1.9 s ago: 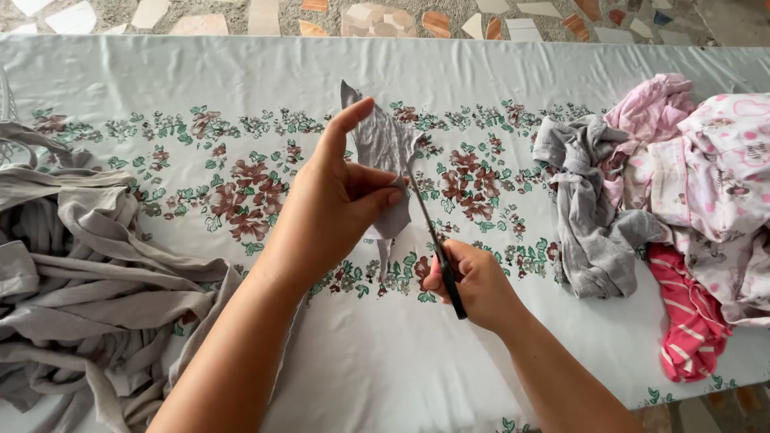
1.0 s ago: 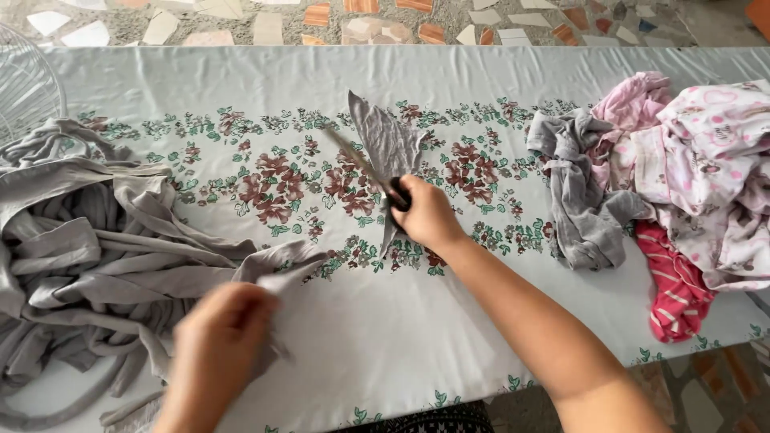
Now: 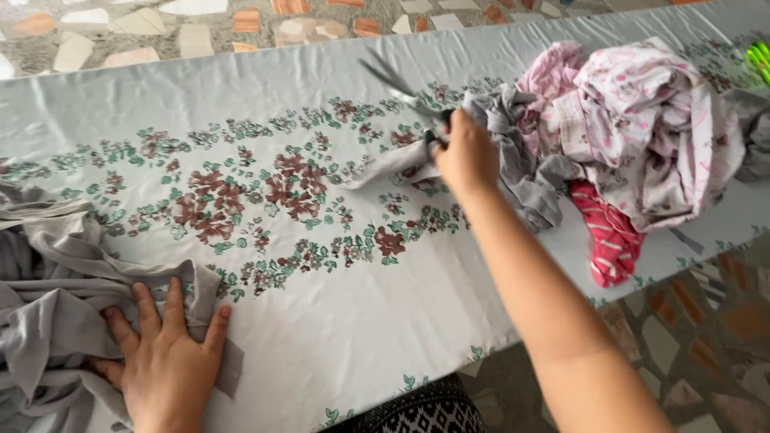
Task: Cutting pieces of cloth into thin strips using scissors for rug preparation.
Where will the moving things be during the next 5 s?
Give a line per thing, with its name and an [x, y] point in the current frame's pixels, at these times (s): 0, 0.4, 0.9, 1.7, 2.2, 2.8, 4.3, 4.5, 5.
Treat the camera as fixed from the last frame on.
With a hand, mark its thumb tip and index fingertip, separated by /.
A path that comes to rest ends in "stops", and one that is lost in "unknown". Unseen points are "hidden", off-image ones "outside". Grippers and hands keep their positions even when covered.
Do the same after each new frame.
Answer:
black-handled scissors: [421, 108] [509, 168] [741, 113] [394, 152] [350, 145] [396, 232] [350, 185] [387, 229] [456, 181]
triangular gray cloth scrap: [403, 164] [456, 186] [709, 141] [708, 172] stops
gray cloth sleeve: [523, 162] [523, 162] [523, 162] [344, 238] [304, 196] [339, 219] [370, 326] [373, 329] [413, 231]
left hand: [227, 308]/[170, 284] [225, 310]/[166, 286] [220, 318]/[159, 296] [267, 267]/[270, 260] [307, 253]/[307, 233] [332, 273]/[325, 265] [314, 184]/[289, 186] [316, 226]/[307, 223] [253, 178]/[244, 188]
right hand: [439, 144]/[447, 129] [500, 186]/[512, 172] [736, 130]/[754, 125] [408, 171]/[413, 172] [351, 187]/[366, 176] [371, 273]/[380, 259] [334, 234]/[346, 214] [374, 265]/[397, 247] [464, 196]/[470, 187]

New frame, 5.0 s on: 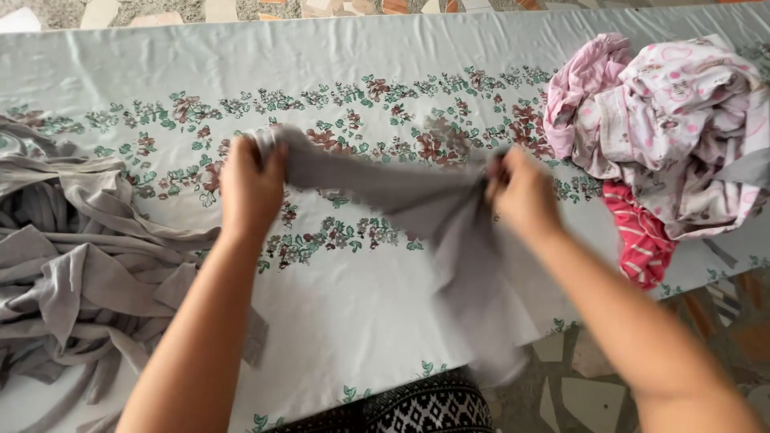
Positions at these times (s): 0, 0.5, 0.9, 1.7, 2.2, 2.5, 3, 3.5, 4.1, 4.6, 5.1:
black-handled scissors: [479, 166] [475, 140] [437, 172] [371, 121] [406, 296] [381, 276] [378, 271] [377, 270] [371, 258] [366, 252] [361, 231]
gray cloth sleeve: [433, 210] [416, 151] [417, 162] [436, 160] [424, 150] stops
left hand: [281, 146]/[271, 154] [319, 181]/[289, 158] [326, 249]/[302, 229] [320, 240]/[295, 183] [333, 236]/[331, 226] [339, 239]/[340, 231] [331, 244]/[340, 229] [336, 235]/[335, 230] [334, 229]/[337, 232] [322, 220]/[325, 217] [330, 220]/[323, 205]
right hand: [486, 182]/[494, 174] [507, 159]/[508, 150] [456, 202]/[465, 190] [372, 157]/[386, 151] [420, 294]/[423, 343] [387, 272]/[392, 319] [382, 271]/[391, 316] [375, 278]/[398, 314] [371, 263]/[391, 299] [370, 241]/[380, 293] [361, 220]/[372, 269]

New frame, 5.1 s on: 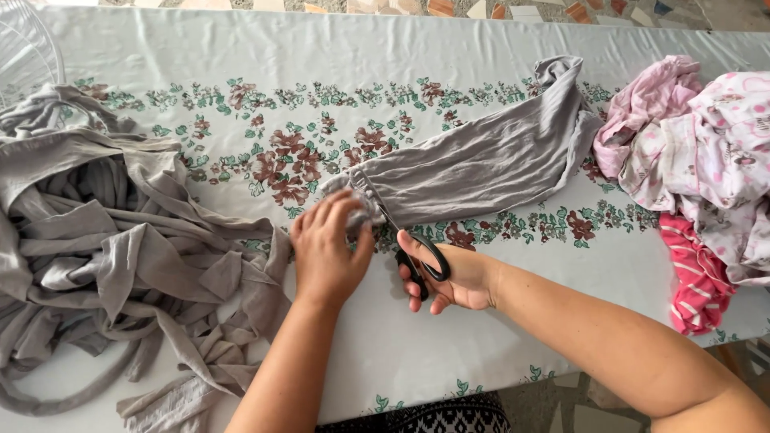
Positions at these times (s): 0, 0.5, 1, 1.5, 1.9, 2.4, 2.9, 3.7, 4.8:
black-handled scissors: [402, 238] [399, 232] [390, 224] [383, 208] [464, 210] [614, 180] [563, 106] [533, 179] [491, 297]
gray cloth sleeve: [479, 160] [479, 160] [479, 160] [479, 160] [479, 160] [486, 165] [486, 148] [398, 248] [456, 220]
gray cloth cuff piece: hidden hidden hidden hidden [197, 183] [126, 178] stops
left hand: [370, 223]/[364, 207] [379, 227]/[354, 188] [366, 220]/[361, 192] [362, 221]/[360, 196] [189, 195]/[184, 173] [395, 234]/[389, 226] [362, 183]/[365, 179] [242, 132]/[204, 127] [411, 340]/[408, 333]
right hand: [404, 227]/[408, 278] [403, 224]/[410, 273] [395, 224]/[408, 263] [384, 207]/[401, 243] [463, 229]/[451, 252] [576, 188]/[585, 188] [558, 141]/[569, 137] [508, 218]/[518, 212] [490, 335]/[494, 319]

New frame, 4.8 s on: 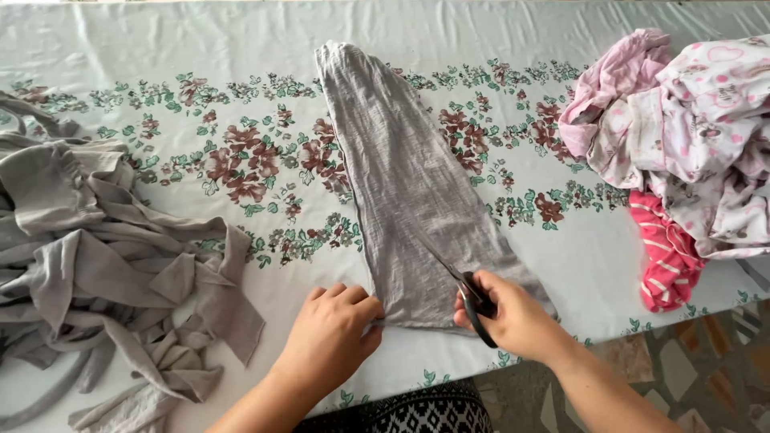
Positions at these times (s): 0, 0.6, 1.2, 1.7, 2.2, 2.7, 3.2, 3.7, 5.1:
black-handled scissors: [460, 280] [493, 287] [393, 55] [393, 51] outside [406, 32] [470, 143] [462, 223] [508, 221]
gray cloth sleeve: [415, 204] [404, 220] [409, 206] [407, 201] [432, 193] [413, 194] [413, 194] [421, 184] [408, 178]
left hand: [376, 328]/[372, 322] [382, 317]/[366, 343] [334, 105]/[328, 106] [301, 54]/[347, 68] [361, 104]/[378, 78] [378, 47]/[368, 21] [400, 134]/[382, 98] [393, 265]/[376, 277] [466, 275]/[470, 235]
right hand: [459, 319]/[463, 302] [488, 305]/[486, 290] [399, 93]/[406, 82] [360, 96]/[375, 90] [438, 8]/[444, 0] [403, 58]/[417, 53] [436, 158]/[451, 154] [446, 250]/[452, 238] [459, 252]/[475, 243]

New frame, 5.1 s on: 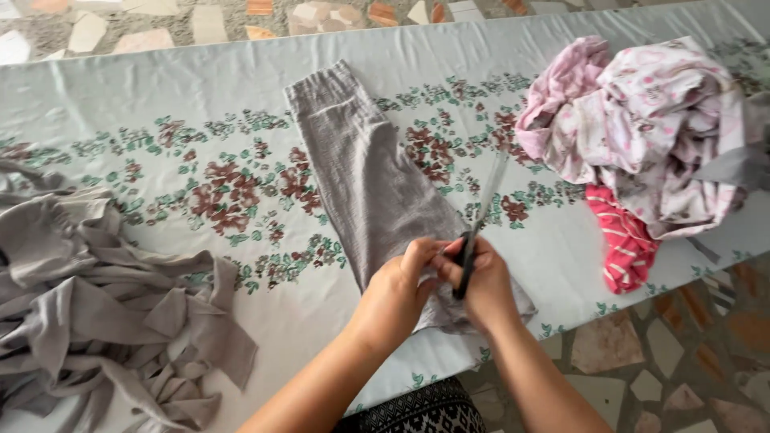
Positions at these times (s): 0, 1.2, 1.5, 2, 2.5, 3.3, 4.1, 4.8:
black-handled scissors: [475, 231] [480, 249] [443, 334] [391, 129] [401, 139] [421, 341] [393, 338] [389, 332]
gray cloth sleeve: [379, 198] [391, 216] [386, 215] [383, 209] [369, 184] [385, 189] stops
left hand: [438, 286]/[437, 248] [359, 188]/[355, 200] [382, 347]/[376, 325] [320, 167]/[312, 150] [320, 161]/[320, 162] [360, 256]/[354, 264] [362, 274]/[342, 249] [362, 286]/[340, 252]
right hand: [432, 265]/[447, 255] [471, 283]/[473, 268] [439, 358]/[446, 345] [402, 152]/[407, 148] [401, 164]/[410, 152] [431, 354]/[425, 382] [410, 337]/[385, 385] [396, 332]/[388, 378]

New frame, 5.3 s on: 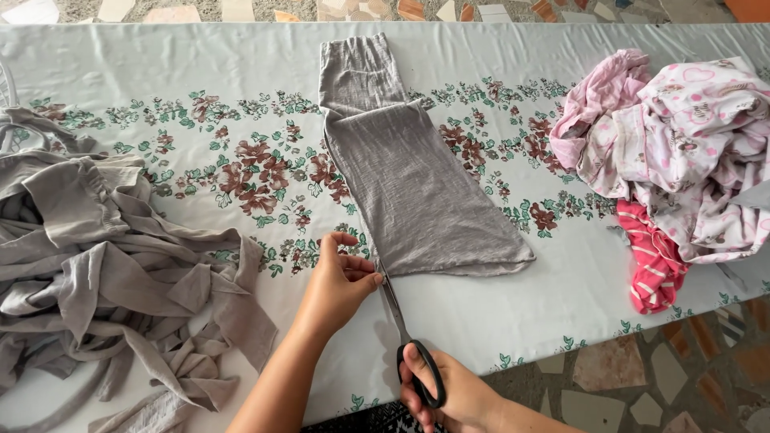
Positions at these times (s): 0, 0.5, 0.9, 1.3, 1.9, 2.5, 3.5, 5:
black-handled scissors: [403, 334] [400, 315] [392, 293] [386, 288] [381, 263] [374, 238] [370, 226] [512, 263]
gray cloth sleeve: [407, 178] [407, 175] [407, 177] [407, 176] [406, 176] [405, 177] [410, 174] [430, 209]
left hand: [375, 279]/[355, 246] [374, 282]/[358, 252] [374, 287]/[363, 260] [372, 287]/[364, 243] [369, 293]/[363, 239] [370, 292]/[374, 248] [372, 308]/[378, 253] [383, 358]/[391, 306]
right hand: [409, 340]/[410, 383] [410, 314]/[402, 356] [407, 282]/[392, 333] [396, 290]/[391, 330] [396, 260]/[386, 307] [395, 233]/[387, 283] [384, 227]/[385, 263] [506, 286]/[519, 277]

